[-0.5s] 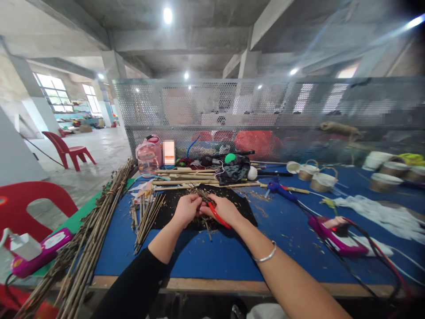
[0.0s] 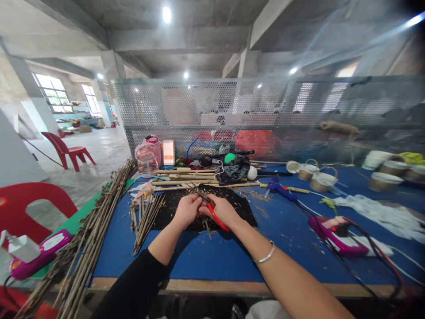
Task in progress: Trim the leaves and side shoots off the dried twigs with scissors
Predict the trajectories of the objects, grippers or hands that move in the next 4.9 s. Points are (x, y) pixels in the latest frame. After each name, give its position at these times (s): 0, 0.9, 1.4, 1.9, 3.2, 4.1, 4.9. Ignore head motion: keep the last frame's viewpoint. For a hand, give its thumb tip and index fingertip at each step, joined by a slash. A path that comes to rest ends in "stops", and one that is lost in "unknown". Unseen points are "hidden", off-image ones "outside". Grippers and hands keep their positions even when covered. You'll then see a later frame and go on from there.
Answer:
short dried twig: (204, 220) (203, 216) (197, 217) (197, 215) (200, 214) stops

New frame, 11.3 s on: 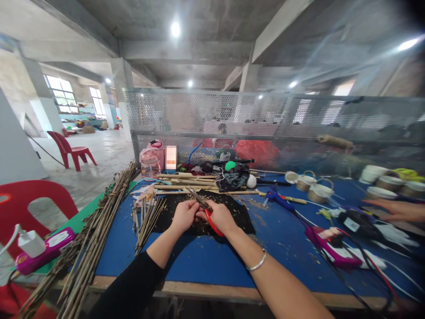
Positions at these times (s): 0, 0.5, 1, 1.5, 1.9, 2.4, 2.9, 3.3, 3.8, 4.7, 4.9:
left hand: (202, 203)/(204, 209) (200, 204)/(202, 207) (202, 204)/(205, 210) (200, 201)/(202, 203) (201, 204)/(204, 205) (200, 202)/(203, 203) (201, 204)/(203, 207) (201, 204)/(203, 207) (199, 202)/(203, 202) (199, 203)/(197, 203) (200, 203)/(199, 201)

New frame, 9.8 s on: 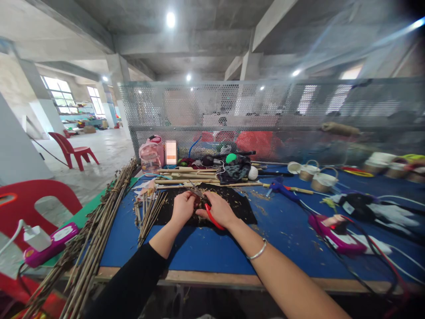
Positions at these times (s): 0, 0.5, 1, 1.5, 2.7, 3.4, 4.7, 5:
red and yellow handled scissors: (207, 206) (206, 206) (208, 206) (215, 199) (221, 192) (220, 192) (225, 189) (222, 192)
left hand: (195, 195)/(200, 197) (194, 194)/(197, 202) (194, 196)/(192, 202) (160, 212)/(158, 211) (198, 184)/(196, 184) (189, 180)/(187, 180) (212, 210)/(207, 219) (217, 209)/(215, 217)
right hand: (197, 211)/(201, 196) (199, 208)/(202, 202) (201, 207)/(205, 202) (206, 198)/(209, 193) (210, 195)/(211, 191) (210, 192)/(211, 191) (214, 191)/(216, 186) (210, 194)/(212, 188)

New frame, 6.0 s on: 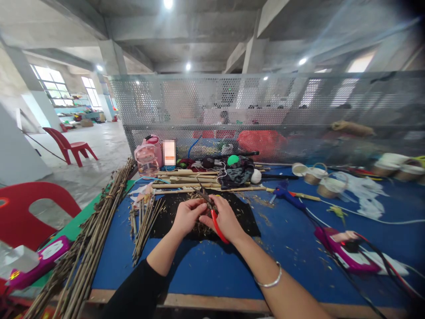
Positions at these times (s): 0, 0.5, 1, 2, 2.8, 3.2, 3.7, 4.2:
short dried twig: (203, 210) (204, 211) (202, 211) (198, 214) (201, 218) stops
left hand: (208, 206)/(211, 204) (208, 207)/(212, 208) (206, 206)/(206, 204) (204, 204)/(200, 204) (207, 209)/(202, 208) stops
right hand: (201, 217)/(207, 196) (201, 218)/(206, 198) (201, 215)/(204, 205) (202, 215)/(202, 205) (203, 215)/(206, 205) stops

